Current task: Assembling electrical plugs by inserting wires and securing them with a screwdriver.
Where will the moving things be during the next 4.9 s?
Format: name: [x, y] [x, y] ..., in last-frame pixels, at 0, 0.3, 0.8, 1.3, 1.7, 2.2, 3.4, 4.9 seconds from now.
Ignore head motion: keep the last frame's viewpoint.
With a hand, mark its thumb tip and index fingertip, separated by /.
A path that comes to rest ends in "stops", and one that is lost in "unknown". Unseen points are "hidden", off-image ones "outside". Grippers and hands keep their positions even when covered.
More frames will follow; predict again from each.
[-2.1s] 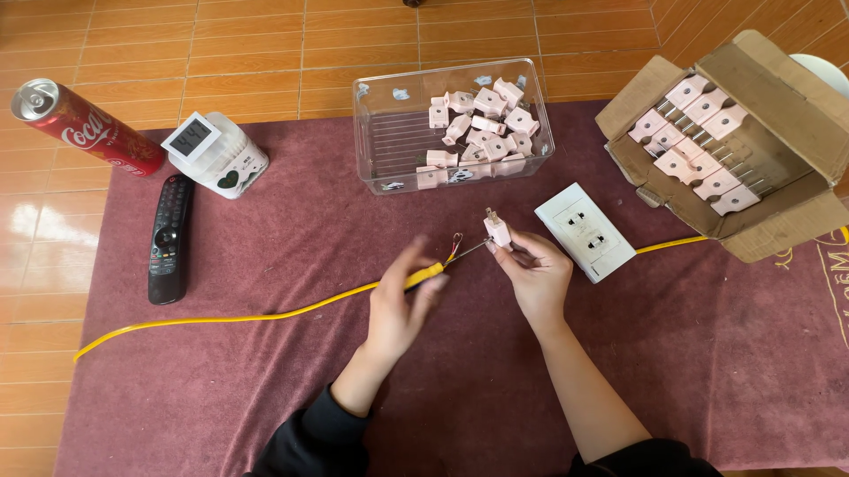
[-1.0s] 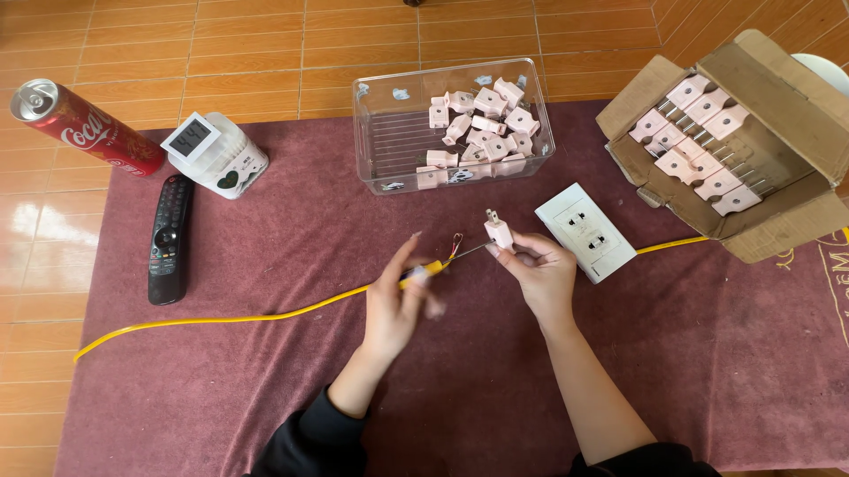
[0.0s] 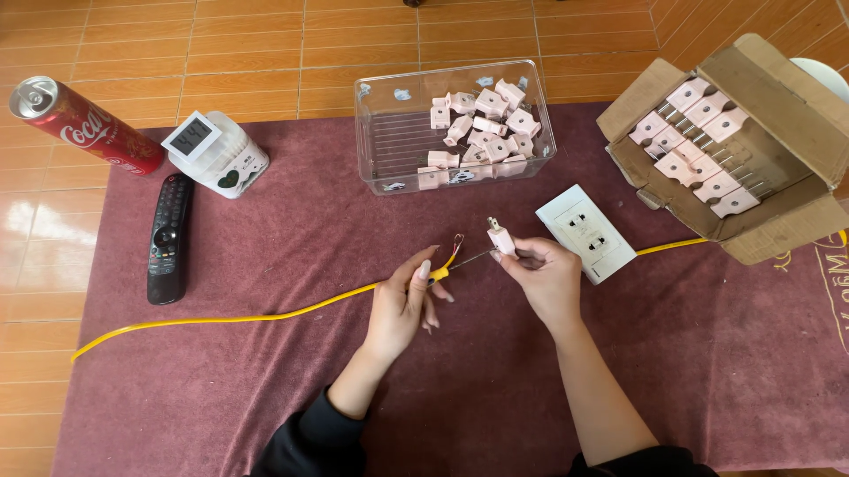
yellow and blue screwdriver: [444, 272] [457, 280] [458, 283] [448, 275] [455, 279] [460, 283] [467, 289] [470, 305]
pink electrical plug: [501, 238] [503, 244] [504, 247] [506, 238] [569, 215] [726, 169] [726, 148] [746, 142]
left hand: [433, 274]/[437, 249] [447, 297]/[469, 289] [450, 301]/[469, 292] [447, 284]/[454, 268] [453, 285]/[458, 270] [459, 291]/[460, 273] [463, 297]/[467, 281] [465, 314]/[472, 294]
right hand: [498, 258]/[511, 242] [505, 264]/[515, 247] [505, 266]/[515, 250] [503, 254]/[515, 239] [546, 230]/[569, 207] [730, 165]/[731, 171] [733, 155]/[741, 154] [417, 123]/[440, 99]

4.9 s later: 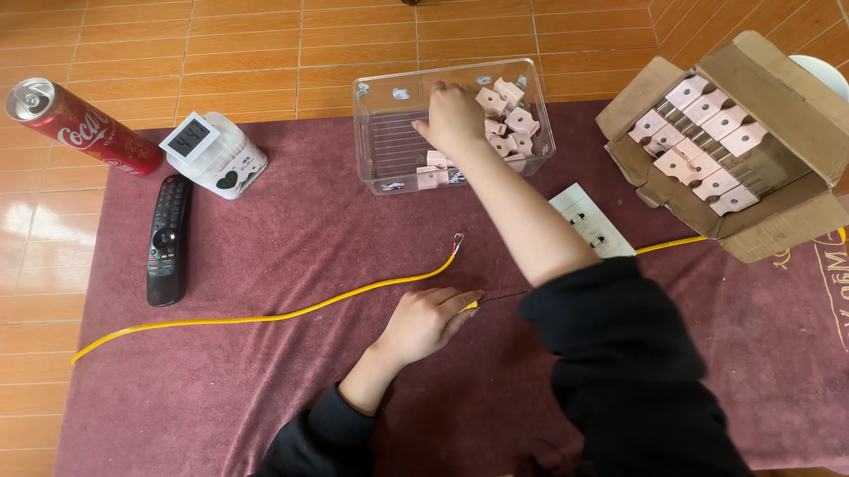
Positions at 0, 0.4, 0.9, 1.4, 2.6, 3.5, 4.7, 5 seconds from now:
yellow and blue screwdriver: [475, 303] [473, 304] [474, 300] [449, 262] [464, 274] [456, 264] [444, 266] [444, 270]
pink plug housing: hidden [430, 110] [496, 158] [518, 246] [516, 239] [518, 236] [505, 241] [504, 241]
left hand: [470, 313]/[476, 293] [469, 314]/[475, 293] [469, 306]/[475, 293] [448, 272]/[455, 256] [456, 289]/[468, 275] [453, 277]/[456, 262] [443, 266]/[443, 255] [438, 263]/[442, 261]
right hand: [421, 121]/[443, 98] [429, 123]/[442, 106] [524, 164]/[502, 160] [526, 245]/[511, 243] [526, 244]/[513, 236] [521, 243]/[521, 232] [510, 249]/[510, 236] [507, 251]/[508, 237]

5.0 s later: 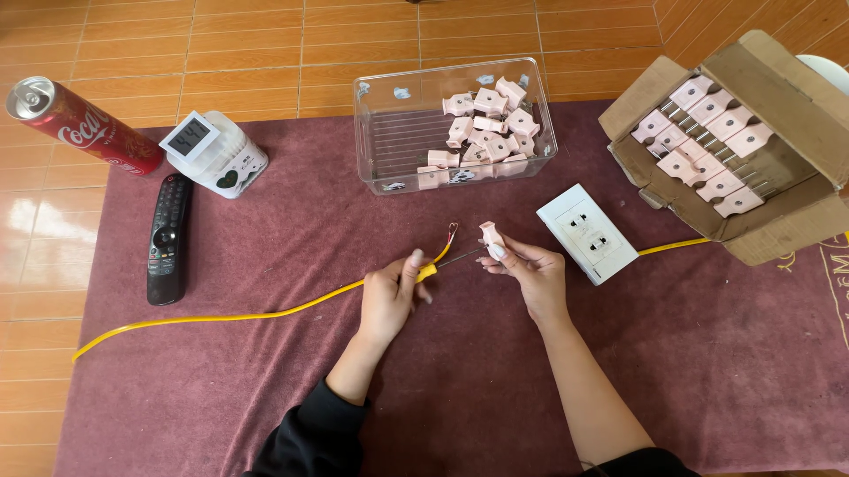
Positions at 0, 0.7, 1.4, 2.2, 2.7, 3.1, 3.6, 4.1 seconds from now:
pink plug housing: [492, 240] [492, 239] [491, 239] [512, 258] [535, 262] [542, 251] [492, 228] [490, 214]
pink plug half shell: hidden hidden hidden [486, 258] [508, 247] [513, 226] stops
left hand: [426, 262]/[431, 260] [432, 266]/[431, 248] [412, 254]/[426, 268] stops
right hand: [498, 250]/[499, 236] [498, 249]/[500, 234] [494, 253]/[496, 230] [488, 254]/[487, 244] [514, 241]/[504, 231] [529, 234]/[529, 211] [497, 252]/[519, 209] [484, 280]/[480, 261]

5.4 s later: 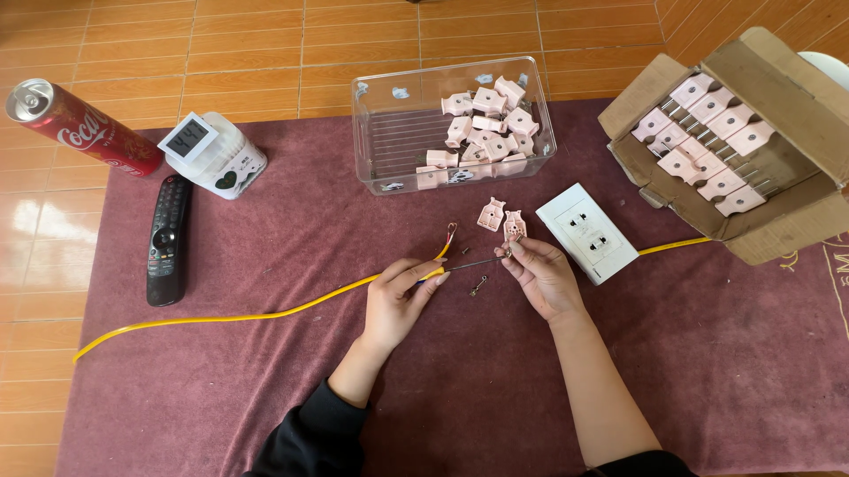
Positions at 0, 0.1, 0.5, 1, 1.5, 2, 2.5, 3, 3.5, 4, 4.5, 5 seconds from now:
metal plug pin: [507, 250] [504, 253] [503, 259] [501, 259] [501, 258] [493, 252] stops
metal plug pin: [478, 285] [478, 285] [478, 285] [478, 285] [478, 285] [478, 285] [478, 285] [480, 277] [482, 271] [505, 257] stops
left hand: [444, 276]/[445, 264] [443, 276]/[443, 264] [440, 279]/[452, 268] [438, 271]/[437, 248] [430, 267]/[438, 259] [419, 257]/[430, 259] [417, 257]/[431, 262] [417, 258]/[431, 265] [417, 258]/[430, 267] [426, 267]/[433, 265] [440, 274]/[439, 262] [439, 276]/[439, 264]
right hand: [518, 247]/[514, 236] [515, 248]/[512, 237] [507, 252]/[509, 242] [505, 254]/[508, 243] [504, 254]/[506, 243] [496, 256]/[499, 245] [476, 295]/[470, 269] [477, 295]/[470, 276] [481, 283]/[485, 259] [503, 257]/[500, 241] [513, 248]/[506, 239] [510, 250]/[507, 242]

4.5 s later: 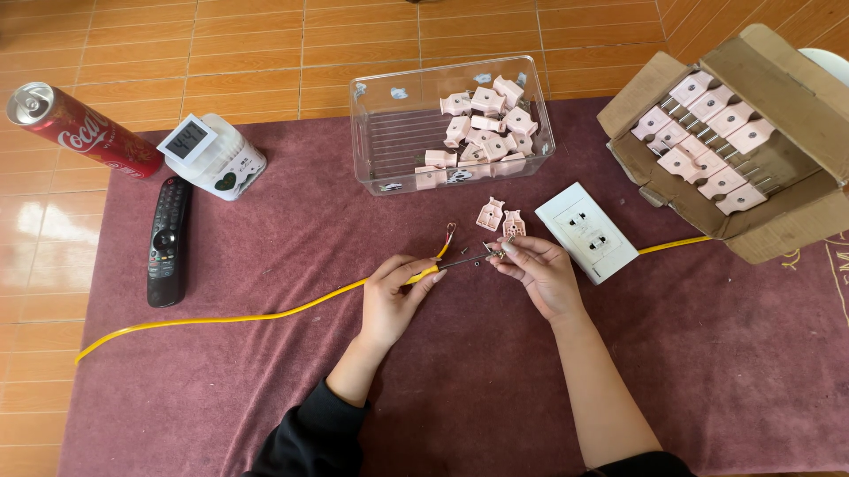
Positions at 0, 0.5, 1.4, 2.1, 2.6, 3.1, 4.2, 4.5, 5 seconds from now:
yellow and blue screwdriver: [436, 268] [438, 269] [440, 269] [440, 270] [440, 271] [465, 304] [469, 334] stops
metal plug pin: [499, 253] [500, 253] [500, 258] [498, 257] [498, 257] [529, 234] [487, 263] stops
left hand: [439, 274]/[438, 262] [438, 276]/[437, 264] [440, 276]/[440, 256] [434, 271]/[437, 254] [439, 272]/[438, 254] [462, 307]/[461, 295] [445, 293]/[452, 291] [446, 295]/[452, 296] [449, 304]/[453, 305]
right hand: [512, 248]/[506, 239] [510, 250]/[506, 242] [507, 253]/[507, 246] [507, 253]/[506, 245] [506, 252]/[506, 244] [532, 235]/[536, 228] [495, 257]/[491, 252] stops

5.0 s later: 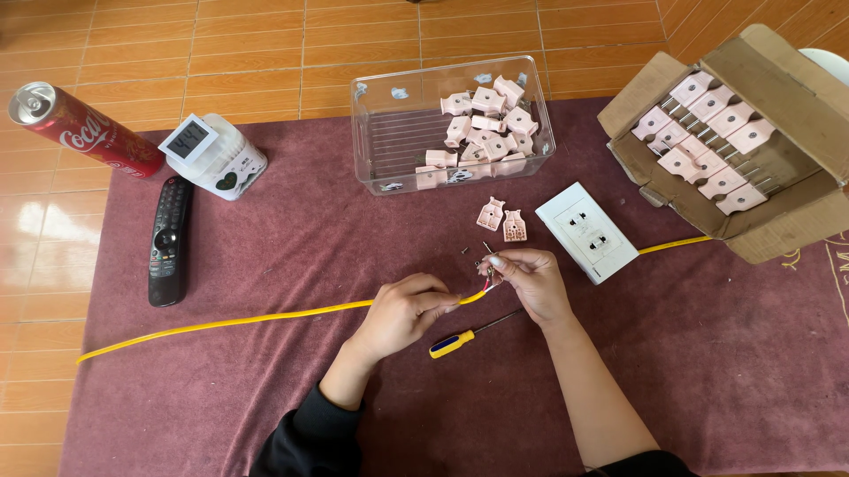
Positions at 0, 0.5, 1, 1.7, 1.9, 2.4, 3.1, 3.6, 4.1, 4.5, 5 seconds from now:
yellow and blue screwdriver: [470, 334] [470, 334] [470, 331] [440, 273] [437, 274] [443, 276] [435, 279] [431, 279] [430, 280] [432, 272] [433, 269]
metal plug pin: [490, 268] [509, 260] [532, 242] [503, 256] [497, 259] [502, 261] [492, 261] stops
yellow electrical cable: [281, 315] [287, 313] [299, 315] [288, 313] [287, 313] [288, 310] [287, 315] stops
left hand: [449, 304]/[453, 305] [461, 301]/[461, 277] [458, 341]/[475, 322] [437, 285]/[441, 271] [434, 280]/[438, 272] [437, 278]/[441, 274] [427, 280]/[431, 279] [424, 278]/[429, 280] [417, 269]/[427, 283] [421, 272]/[431, 261] [423, 272]/[430, 248]
right hand: [495, 261]/[488, 256] [518, 244]/[511, 241] [543, 230]/[541, 226] [506, 243]/[506, 238] [503, 248]/[505, 242] [507, 249]/[508, 244] [497, 249]/[499, 242] [493, 250]/[495, 244] [492, 251]/[494, 245] [496, 249]/[497, 244] [499, 248]/[500, 242]

